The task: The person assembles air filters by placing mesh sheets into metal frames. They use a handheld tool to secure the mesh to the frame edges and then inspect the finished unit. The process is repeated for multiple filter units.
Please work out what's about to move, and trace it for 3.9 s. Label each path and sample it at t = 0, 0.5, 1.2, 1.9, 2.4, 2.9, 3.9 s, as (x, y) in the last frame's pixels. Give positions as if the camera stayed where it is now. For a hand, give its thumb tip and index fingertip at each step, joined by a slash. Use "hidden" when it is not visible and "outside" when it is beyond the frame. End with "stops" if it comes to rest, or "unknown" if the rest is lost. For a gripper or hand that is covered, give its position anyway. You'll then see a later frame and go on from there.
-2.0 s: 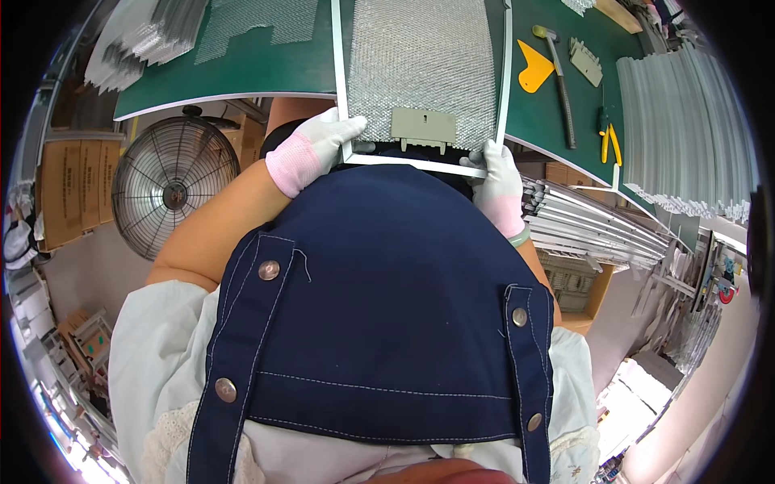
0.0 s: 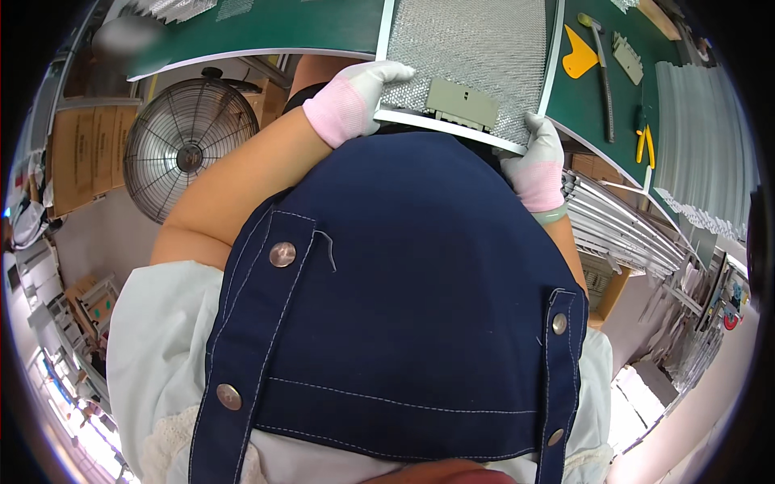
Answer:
metal-framed mesh filter: (469, 42) (460, 40) (455, 42) (459, 43) (456, 42) (453, 42) (462, 50)
left hand: (403, 92)/(409, 78) (394, 70)/(394, 65) (395, 82)/(406, 76) (396, 86)/(408, 81) (396, 75)/(401, 76) (388, 98)/(400, 98) (386, 65)/(395, 72)
right hand: (527, 113)/(518, 106) (510, 104)/(506, 95) (512, 104)/(504, 97) (509, 109)/(496, 105) (490, 115)/(480, 121) (488, 127)/(477, 132) (522, 118)/(505, 106)

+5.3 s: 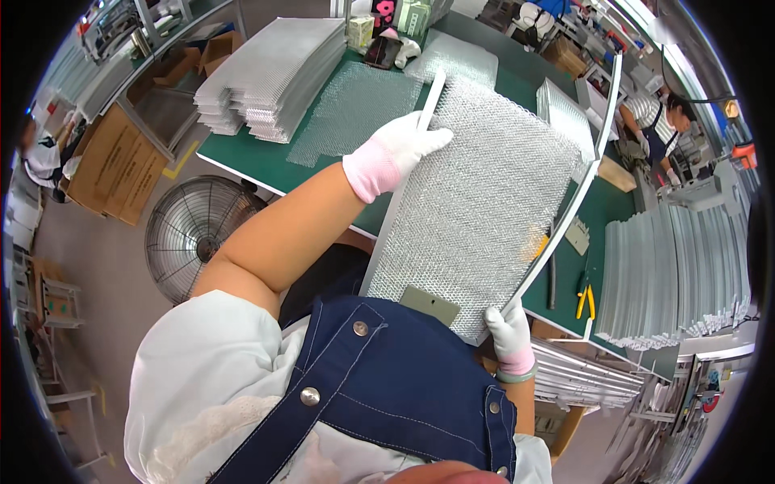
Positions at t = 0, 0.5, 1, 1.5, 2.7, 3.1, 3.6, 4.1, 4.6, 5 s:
metal-framed mesh filter: (475, 200) (502, 209) (464, 281) (481, 266) (487, 275) (482, 274) (476, 299) (479, 296) (473, 294) (471, 293)
left hand: (450, 135)/(453, 137) (457, 173)/(456, 169) (384, 232)/(374, 237) (433, 207)/(438, 173) (444, 204)/(435, 211) (442, 194)/(438, 165) (536, 263)/(589, 249) (541, 287)/(537, 261) (529, 277)/(526, 243) (531, 273)/(521, 239)
right hand: (486, 308)/(494, 277) (568, 248)/(558, 260) (545, 278)/(548, 294) (563, 284)/(569, 301) (563, 295)/(566, 308) (563, 304)/(557, 310) (562, 306)/(559, 314) (566, 289)/(564, 284) (548, 280)/(555, 293) (539, 267)/(535, 271)

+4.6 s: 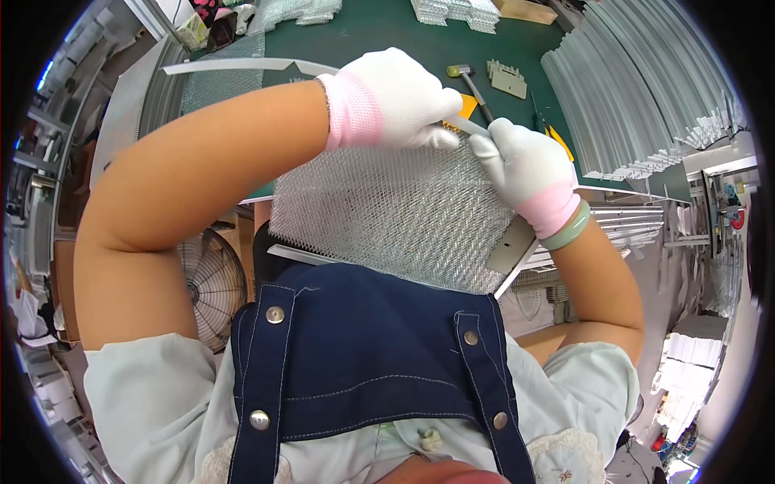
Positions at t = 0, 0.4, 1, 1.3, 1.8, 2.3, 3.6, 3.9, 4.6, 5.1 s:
metal-framed mesh filter: (394, 197) (388, 197) (377, 191) (371, 189) (363, 194) (406, 170) (301, 214) (294, 221) (301, 226) (306, 226)
left hand: (447, 146)/(424, 111) (444, 140)/(415, 110) (395, 117)/(371, 104) (390, 116)/(369, 110) (353, 110)/(327, 105) (307, 162)/(290, 142) (261, 138)/(265, 119) (275, 136)/(263, 133) (318, 138)/(310, 131) (319, 144)/(314, 133)
right hand: (474, 139)/(497, 150) (451, 129)/(456, 136) (437, 132)/(460, 137) (401, 112)/(411, 124) (394, 122)/(421, 126) (458, 118)/(465, 133) (317, 115)/(353, 111) (310, 126)/(346, 117) (341, 129)/(356, 124) (358, 133)/(388, 121)

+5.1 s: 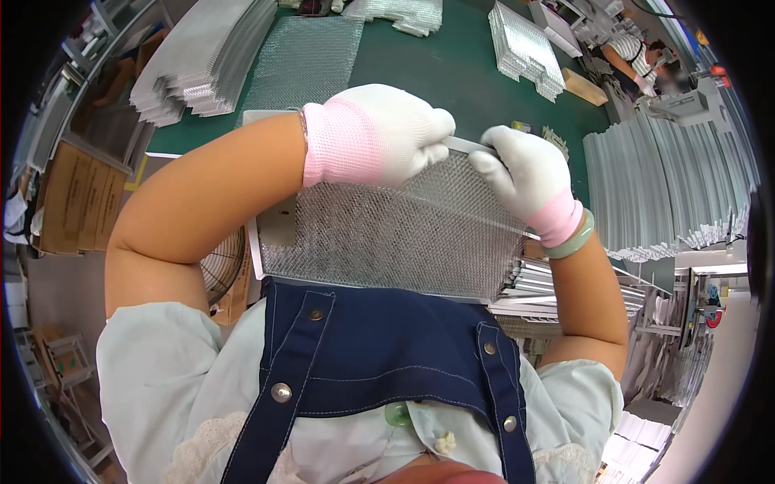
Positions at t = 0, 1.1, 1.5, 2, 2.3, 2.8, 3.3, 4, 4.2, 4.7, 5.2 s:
metal-framed mesh filter: (387, 220) (389, 215) (392, 219) (394, 220) (398, 193) (531, 42) (504, 86) (442, 266) (442, 265) (472, 254) (524, 109)
left hand: (433, 154)/(427, 141) (418, 154)/(410, 142) (423, 163)/(415, 149) (427, 166)/(418, 151) (401, 128)/(389, 128) (453, 48)/(464, 37) (455, 109)/(463, 90) (393, 180)/(404, 165) (389, 175)/(398, 156) (392, 176)/(408, 163) (398, 148)/(400, 136)
right hand: (469, 159)/(489, 158) (504, 170)/(522, 168) (513, 188)/(512, 189) (499, 204)/(505, 186) (582, 209)/(591, 168) (564, 115)/(565, 85) (530, 138)/(536, 112) (474, 200)/(467, 180) (477, 202)/(467, 181) (478, 202)/(470, 183) (480, 188)/(479, 169)

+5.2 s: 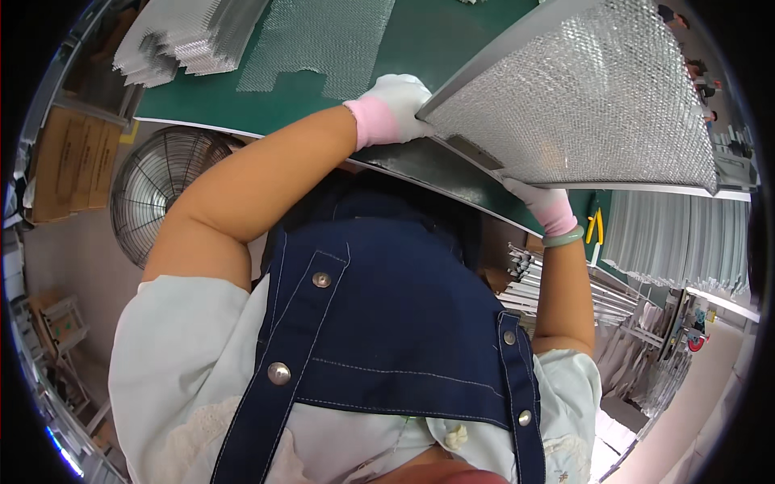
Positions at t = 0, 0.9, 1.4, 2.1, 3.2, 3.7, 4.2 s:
metal-framed mesh filter: (575, 115) (565, 100) (591, 117) (599, 113) (535, 184) (515, 189) (523, 203)
left hand: (428, 129)/(431, 114) (605, 24)/(600, 11) (613, 22)/(605, 14) (613, 17)/(606, 9) (572, 105)/(569, 96) (625, 129)/(645, 86) (577, 157)/(567, 134)
right hand: (509, 185)/(511, 163) (499, 182)/(505, 156) (672, 139)/(672, 125) (687, 142)/(706, 111) (625, 175)/(630, 142) (592, 166)/(595, 135) (595, 182)/(595, 153)

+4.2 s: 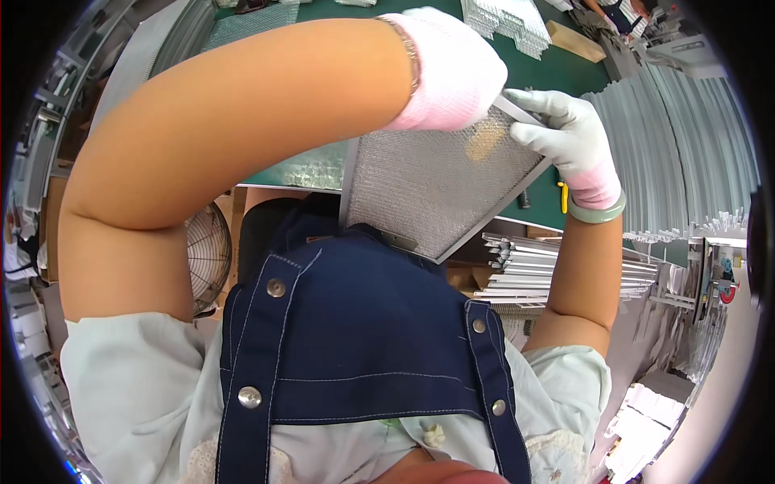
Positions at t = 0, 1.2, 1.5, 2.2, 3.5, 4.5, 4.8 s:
metal-framed mesh filter: (426, 181) (432, 183) (437, 192) (446, 183) (443, 188) (422, 59) (420, 60)
small hammer with yellow-green tip: (523, 194) (523, 194) (523, 194) (523, 194) (523, 194) (523, 194) (568, 123)
left hand: (471, 109)/(452, 89) (477, 108)/(467, 91) (477, 106)/(485, 84) (474, 86)/(448, 61) (436, 109)/(427, 50) (493, 177)/(494, 122) (498, 190)/(500, 126)
right hand: (511, 131)/(506, 99) (527, 143)/(522, 104) (520, 135)/(529, 99) (534, 122)/(544, 138) (507, 125)/(529, 124) (517, 148)/(535, 148) (547, 165)/(558, 157)

